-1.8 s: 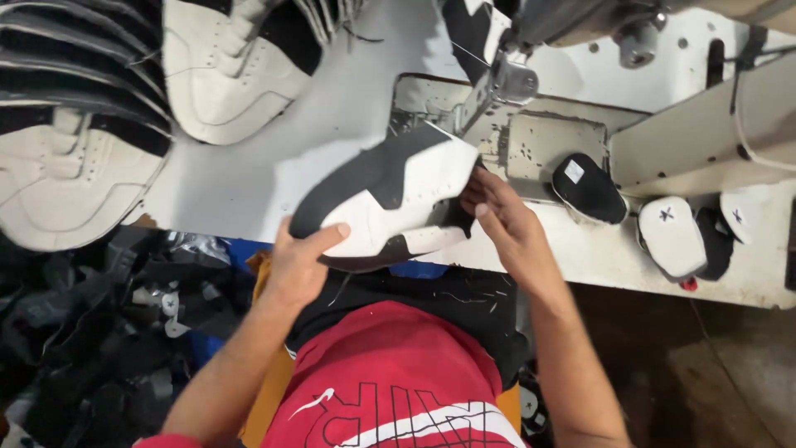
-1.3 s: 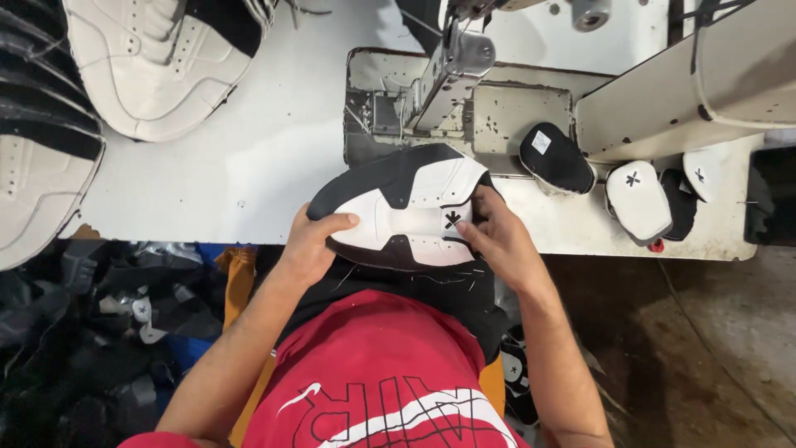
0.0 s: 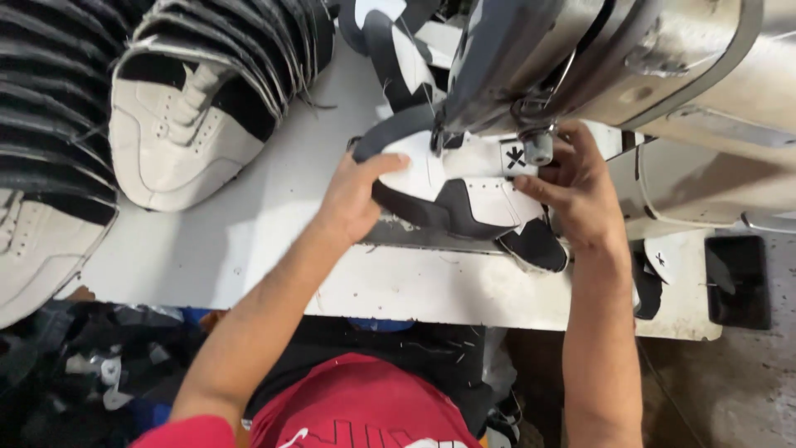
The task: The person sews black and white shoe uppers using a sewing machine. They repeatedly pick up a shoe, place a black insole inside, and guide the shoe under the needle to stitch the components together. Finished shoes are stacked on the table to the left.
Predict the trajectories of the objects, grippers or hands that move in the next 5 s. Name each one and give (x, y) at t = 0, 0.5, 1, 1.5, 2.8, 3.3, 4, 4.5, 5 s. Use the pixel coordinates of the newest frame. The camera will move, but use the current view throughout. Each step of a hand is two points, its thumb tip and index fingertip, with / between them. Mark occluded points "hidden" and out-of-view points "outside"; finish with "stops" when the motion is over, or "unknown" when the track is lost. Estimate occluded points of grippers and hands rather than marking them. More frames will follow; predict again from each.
black and white shoe upper: (448, 177) (451, 193) (445, 191) (457, 197) (477, 190) (412, 100) (396, 122) stops
black and white shoe upper: (187, 131) (187, 131) (187, 131) (187, 131) (187, 131) (187, 131) (212, 125) (315, 255) (316, 248)
black and white shoe tongue: (537, 246) (537, 246) (537, 246) (537, 246) (537, 246) (537, 246) (535, 243) (510, 253) (328, 220)
left hand: (403, 150)/(412, 130) (405, 155)/(412, 139) (398, 153)/(403, 138) (400, 153)/(404, 141) (388, 112)/(409, 114) (362, 68)/(368, 60) (197, 204)/(213, 154) (349, 320)/(351, 275) (351, 311)/(352, 274)
right hand: (518, 178)/(544, 127) (464, 147)/(445, 121) (595, 167)/(602, 143) (676, 217)/(762, 205) unknown

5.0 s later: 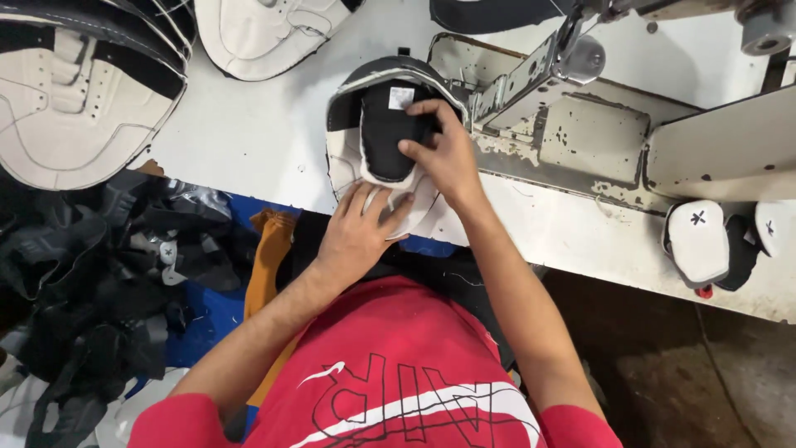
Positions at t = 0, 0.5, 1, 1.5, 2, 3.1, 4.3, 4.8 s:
black and white shoe upper: (392, 149) (394, 142) (385, 150) (397, 150) (453, 202) (557, 98) (557, 87) (569, 88)
black and white shoe tongue: (393, 134) (395, 134) (390, 139) (432, 182) (479, 221) (609, 79) (608, 62) (615, 63)
left hand: (403, 237)/(411, 197) (394, 232)/(393, 187) (404, 238)/(391, 185) (351, 192)/(346, 168) (396, 210)/(406, 187) (499, 67)/(510, 47) (501, 64)/(510, 46) (507, 61)/(512, 44)
right hand: (403, 150)/(413, 114) (399, 152)/(411, 118) (465, 178)/(474, 163) (497, 170)/(488, 143) (509, 224)/(514, 196) (635, 113)/(695, 45) (682, 80)/(681, 56) outside

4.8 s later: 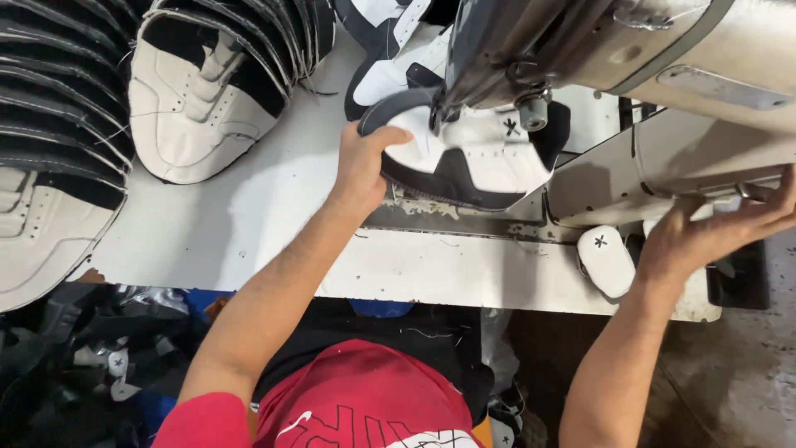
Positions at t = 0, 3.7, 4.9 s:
black and white shoe upper: (458, 152) (416, 93) (416, 93)
black and white shoe upper: (205, 102) (345, 181) (340, 193)
black and white shoe tongue: (653, 242) (653, 242) (689, 284)
left hand: (406, 137)/(408, 123) (361, 266)/(358, 232) (347, 281)/(358, 233)
right hand: (692, 177)/(784, 171) outside (756, 302)/(742, 277)

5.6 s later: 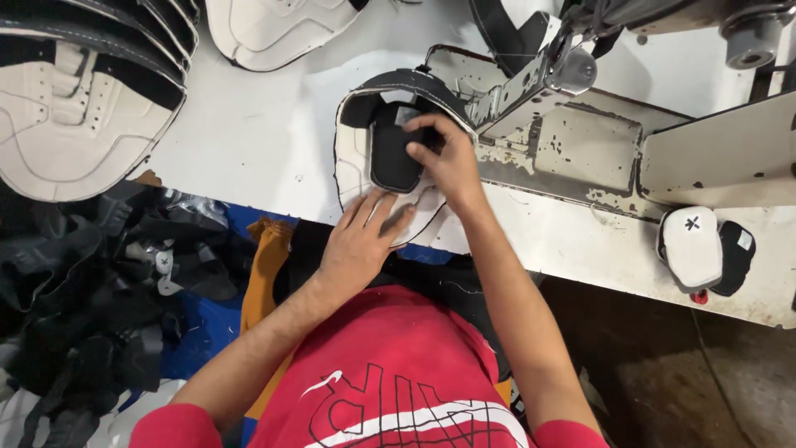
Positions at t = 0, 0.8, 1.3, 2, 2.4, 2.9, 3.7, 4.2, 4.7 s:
black and white shoe upper: (400, 156) (399, 149) (402, 157) (461, 220) (465, 225) (464, 227) (560, 94) (569, 87) (565, 109)
black and white shoe tongue: (398, 149) (398, 146) (403, 150) (488, 238) (489, 241) (487, 244) (612, 76) (601, 70) (589, 81)
left hand: (398, 245)/(411, 210) (397, 247)/(405, 187) (405, 239)/(400, 192) (409, 223)/(417, 204) (411, 219)/(417, 200) (415, 224)/(424, 203) (513, 70)/(520, 55) (515, 74)/(519, 56) (516, 74)/(522, 49)
right hand: (408, 152)/(409, 131) (406, 158)/(410, 131) (444, 219)/(451, 197) (506, 240)/(504, 228) (511, 248)/(513, 220) (509, 253)/(518, 221) (634, 113)/(687, 59) (629, 45)/(628, 16) (593, 65)/(591, 47)

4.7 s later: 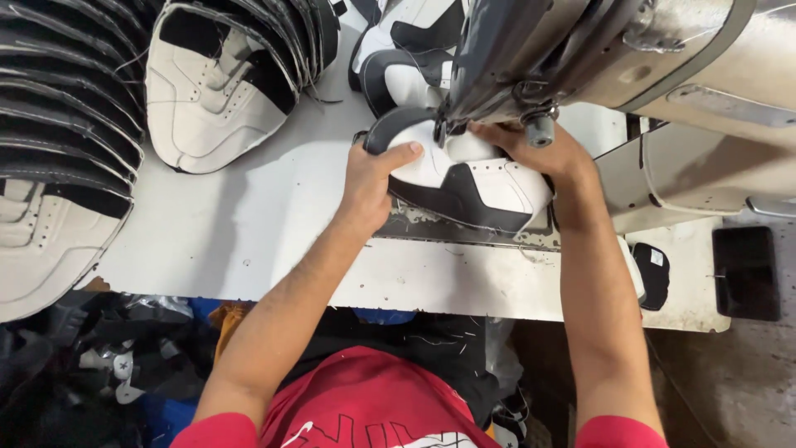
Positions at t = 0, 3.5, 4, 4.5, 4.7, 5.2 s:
black and white shoe upper: (458, 172) (430, 87) stops
black and white shoe upper: (218, 90) (240, 95) (364, 179) (343, 204) (332, 215) (324, 215)
black and white shoe tongue: (631, 268) (631, 268) (631, 268) (670, 257) (572, 255) (335, 205)
left hand: (414, 149)/(417, 128) (285, 152)/(261, 101) (372, 255)/(358, 203) (337, 280)/(347, 244) (346, 292)/(353, 252) (337, 290)/(352, 258)

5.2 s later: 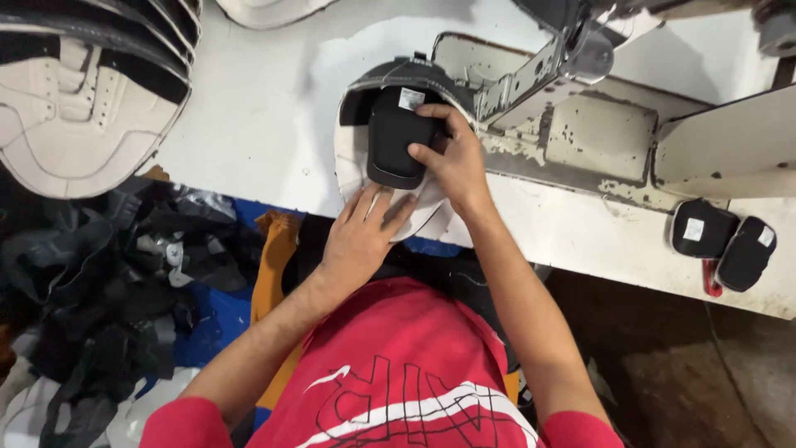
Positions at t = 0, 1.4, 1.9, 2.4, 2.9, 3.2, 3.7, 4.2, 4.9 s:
black and white shoe upper: (398, 149) (397, 148) (440, 191) (459, 216) (465, 215) (518, 185) (564, 95) (570, 76) (562, 91)
black and white shoe tongue: (400, 137) (394, 137) (478, 214) (487, 228) (492, 229) (552, 214) (623, 87) (628, 61) (593, 61)
left hand: (389, 232)/(411, 201) (388, 212)/(399, 174) (382, 217)/(386, 183) (406, 216)/(418, 191) (413, 216)/(425, 193) (448, 190)/(462, 166) (510, 79)/(521, 45) (522, 70)/(526, 48) (517, 69)/(519, 46)
right hand: (411, 156)/(421, 116) (437, 199)/(433, 186) (517, 203)/(512, 175) (517, 238)/(526, 205) (518, 238)/(531, 204) (584, 248)/(634, 190) (648, 121)/(713, 55) (658, 92)/(701, 38) (592, 41)/(581, 21)

